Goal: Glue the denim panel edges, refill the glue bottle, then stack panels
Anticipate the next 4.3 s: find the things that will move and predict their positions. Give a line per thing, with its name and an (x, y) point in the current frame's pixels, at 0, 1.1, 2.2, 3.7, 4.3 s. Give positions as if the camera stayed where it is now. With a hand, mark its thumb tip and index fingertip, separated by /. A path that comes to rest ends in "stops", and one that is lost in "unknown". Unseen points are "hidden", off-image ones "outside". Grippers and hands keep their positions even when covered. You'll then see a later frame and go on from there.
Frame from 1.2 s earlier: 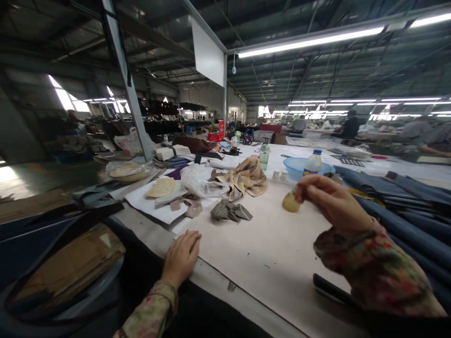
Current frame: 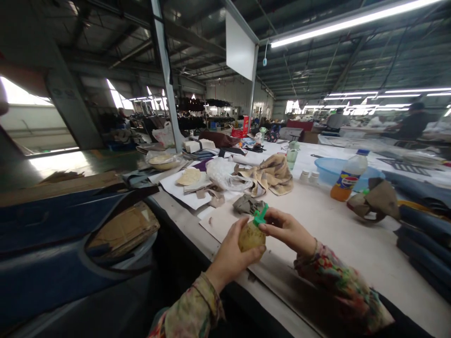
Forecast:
yellowish squeeze glue bottle: (252, 238) hidden (218, 287) (201, 267) (191, 265)
green nozzle cap: (260, 218) (243, 292) (205, 253) (198, 244) (176, 234)
gray rag: (247, 205) (247, 205) (242, 205) (222, 233) (232, 238)
right hand: (259, 226)/(258, 222) (259, 280)/(232, 283) (246, 203)/(244, 201) (237, 206)/(238, 207) (233, 202)/(240, 207)

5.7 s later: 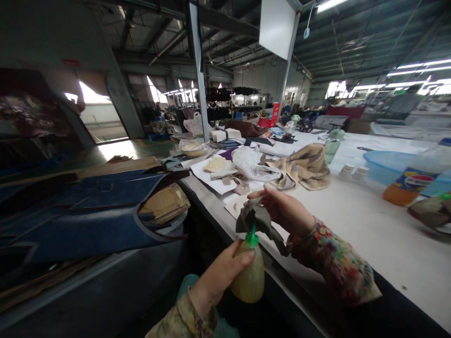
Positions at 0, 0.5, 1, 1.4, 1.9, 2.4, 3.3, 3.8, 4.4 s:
yellowish squeeze glue bottle: (248, 274) (244, 272) (238, 257) (228, 235) (235, 225) (241, 252) (245, 258) (257, 255) (257, 250)
green nozzle cap: (252, 240) (248, 237) (245, 237) (239, 228) (248, 215) (246, 220) (251, 223) (251, 219) (254, 217)
gray rag: (258, 219) (239, 226) (242, 221) (244, 221) (256, 210) (260, 202) (248, 203) (253, 197) (271, 192)
left hand: (254, 252)/(258, 244) (247, 246)/(256, 248) (247, 246)/(242, 233) (235, 237)/(227, 220) (236, 229)/(229, 213) (234, 231)/(245, 230) (240, 231)/(258, 242) (242, 232)/(264, 236) (246, 231)/(256, 233)
right hand: (261, 189)/(254, 199) (243, 212)/(244, 222) (244, 208)/(253, 222) (243, 210)/(254, 224) (263, 192)/(273, 207) (268, 186)/(275, 201) (250, 202)/(254, 216) (250, 200)/(251, 210) (274, 195)/(274, 197)

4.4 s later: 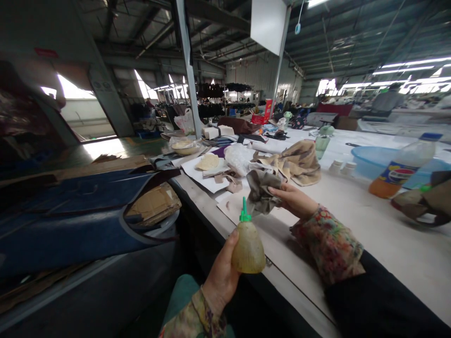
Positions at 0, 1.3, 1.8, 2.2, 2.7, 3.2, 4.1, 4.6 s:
yellowish squeeze glue bottle: (248, 249) (257, 277) (261, 220) (262, 221) (264, 219) (263, 220) (269, 241) (279, 257)
green nozzle cap: (245, 215) (243, 235) (262, 205) (260, 209) (263, 207) (265, 206) (274, 225) (281, 230)
gray rag: (263, 190) (268, 205) stops
Pepsi bottle of amber liquid: (401, 169) (401, 169) (401, 169) (401, 169) (383, 147) (329, 186) (333, 186) (333, 186)
blue bottle cap: (430, 137) (430, 137) (430, 137) (430, 137) (420, 112) (350, 151) stops
left hand: (237, 231)/(247, 231) (232, 257)/(271, 251) (270, 218)/(257, 206) (269, 218)/(257, 206) (271, 219)/(260, 206) (273, 222)/(259, 205) (284, 246)/(271, 232) (292, 255)/(280, 238)
right hand: (265, 192)/(266, 194) (248, 217)/(228, 232) (375, 148)/(391, 134) (399, 136)/(447, 120) (394, 122)/(417, 109) (336, 160)/(346, 142) (273, 213)/(274, 218) (296, 193)/(288, 206)

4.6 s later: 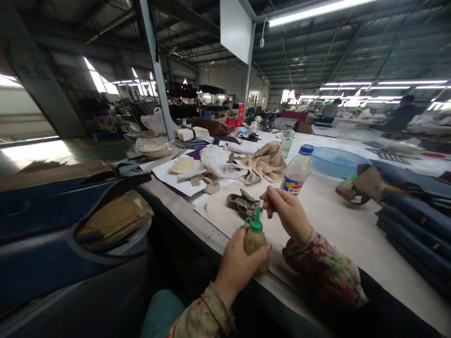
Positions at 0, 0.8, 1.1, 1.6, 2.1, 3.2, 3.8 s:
yellowish squeeze glue bottle: (256, 250) (265, 298) (248, 258) (256, 284) (251, 245) (233, 219) (231, 219)
green nozzle cap: (256, 224) (260, 247) (247, 223) (256, 229) (281, 188) (251, 204) (254, 205)
left hand: (267, 245)/(256, 232) (247, 264)/(281, 270) (255, 243)/(256, 233) (239, 246)/(272, 252) (261, 238)/(254, 222) (240, 219)/(231, 205) (234, 219)/(221, 201)
right hand: (266, 189)/(261, 201) (265, 249)/(255, 249) (253, 218)/(242, 220) (256, 221)/(243, 226) (285, 183)/(273, 180) (253, 199)/(252, 195) (295, 148)/(303, 139)

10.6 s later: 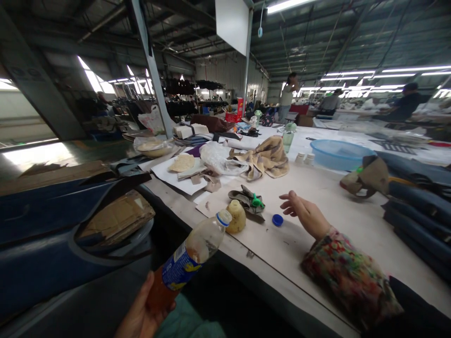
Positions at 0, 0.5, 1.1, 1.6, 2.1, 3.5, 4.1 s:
Pepsi bottle of amber liquid: (187, 260) (177, 246) (166, 230) (169, 217) (174, 212) (175, 208) (175, 207)
left hand: (161, 273)/(163, 270) (144, 263)/(145, 254) (130, 241)/(132, 228) (138, 220)/(131, 209) (147, 212)/(135, 202) (147, 205)/(135, 194) (146, 205)/(134, 194)

